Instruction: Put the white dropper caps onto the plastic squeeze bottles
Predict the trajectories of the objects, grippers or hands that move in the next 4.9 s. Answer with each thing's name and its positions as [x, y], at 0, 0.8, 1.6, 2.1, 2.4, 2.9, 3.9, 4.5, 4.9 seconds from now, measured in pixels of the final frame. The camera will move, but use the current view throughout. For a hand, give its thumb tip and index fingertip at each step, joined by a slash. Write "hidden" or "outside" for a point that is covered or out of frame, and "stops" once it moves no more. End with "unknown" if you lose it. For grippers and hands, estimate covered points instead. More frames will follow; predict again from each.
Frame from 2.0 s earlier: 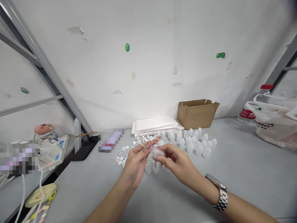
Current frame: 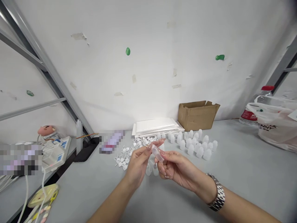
translucent plastic squeeze bottle: [157, 154] [163, 146] [161, 147] [161, 148] [160, 156] [160, 154] [156, 161] [156, 156] [157, 157]
white dropper cap with tether: hidden hidden hidden [134, 143] [134, 140] [136, 138] [145, 151] stops
left hand: [151, 144]/[161, 145] [128, 156]/[134, 153] [128, 154]/[131, 153] [133, 144]/[136, 145] [133, 139]/[136, 138] [136, 137]/[138, 136] [143, 144]/[146, 147] [147, 147]/[149, 147] [146, 147]/[149, 149]
right hand: [161, 152]/[159, 163] [167, 144]/[161, 153] [165, 146]/[158, 154] [166, 145]/[158, 154] [163, 152]/[160, 164] [163, 153]/[161, 167] [160, 157]/[155, 171] [159, 156]/[159, 165] [161, 152]/[160, 169]

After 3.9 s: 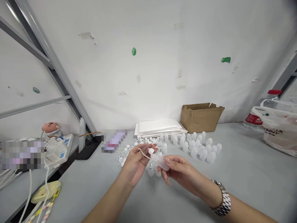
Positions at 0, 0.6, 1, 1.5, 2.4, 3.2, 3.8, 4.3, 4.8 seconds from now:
translucent plastic squeeze bottle: [161, 162] [161, 157] [161, 158] [163, 156] [163, 158] [170, 146] [168, 147] [167, 148] [162, 153]
white dropper cap with tether: [150, 151] [152, 151] [152, 153] [153, 151] [154, 151] [159, 150] [159, 148] [159, 148] [155, 154]
left hand: [148, 145]/[151, 147] [151, 147]/[154, 147] [151, 147]/[153, 149] [151, 147]/[154, 147] [153, 146]/[156, 147] [157, 151]/[158, 150] [159, 153]/[159, 144] [158, 154]/[161, 144] [157, 154]/[156, 152]
right hand: [165, 158]/[159, 172] [164, 157]/[163, 166] [165, 153]/[165, 170] [164, 156]/[159, 160] [166, 152]/[164, 167] [174, 143]/[171, 156] [173, 144]/[172, 160] [170, 146]/[165, 155] [165, 152]/[164, 164]

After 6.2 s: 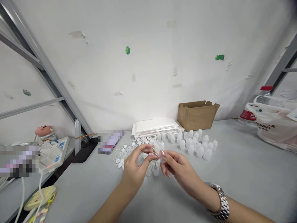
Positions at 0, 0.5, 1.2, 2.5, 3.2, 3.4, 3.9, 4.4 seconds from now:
translucent plastic squeeze bottle: [159, 152] [159, 152] [164, 150] [160, 155] [160, 156] [159, 158] [160, 165] [159, 157]
left hand: [153, 153]/[152, 149] [154, 154]/[152, 148] [151, 154]/[150, 139] [152, 155]/[154, 148] [152, 154]/[155, 149] [149, 154]/[154, 150] [154, 159]/[156, 161] [151, 152]/[153, 151]
right hand: [162, 151]/[160, 164] [162, 150]/[161, 165] [167, 148]/[162, 162] [164, 150]/[164, 169] [161, 160]/[160, 159] [161, 160]/[159, 165] [163, 160]/[162, 177] [160, 157]/[157, 158]

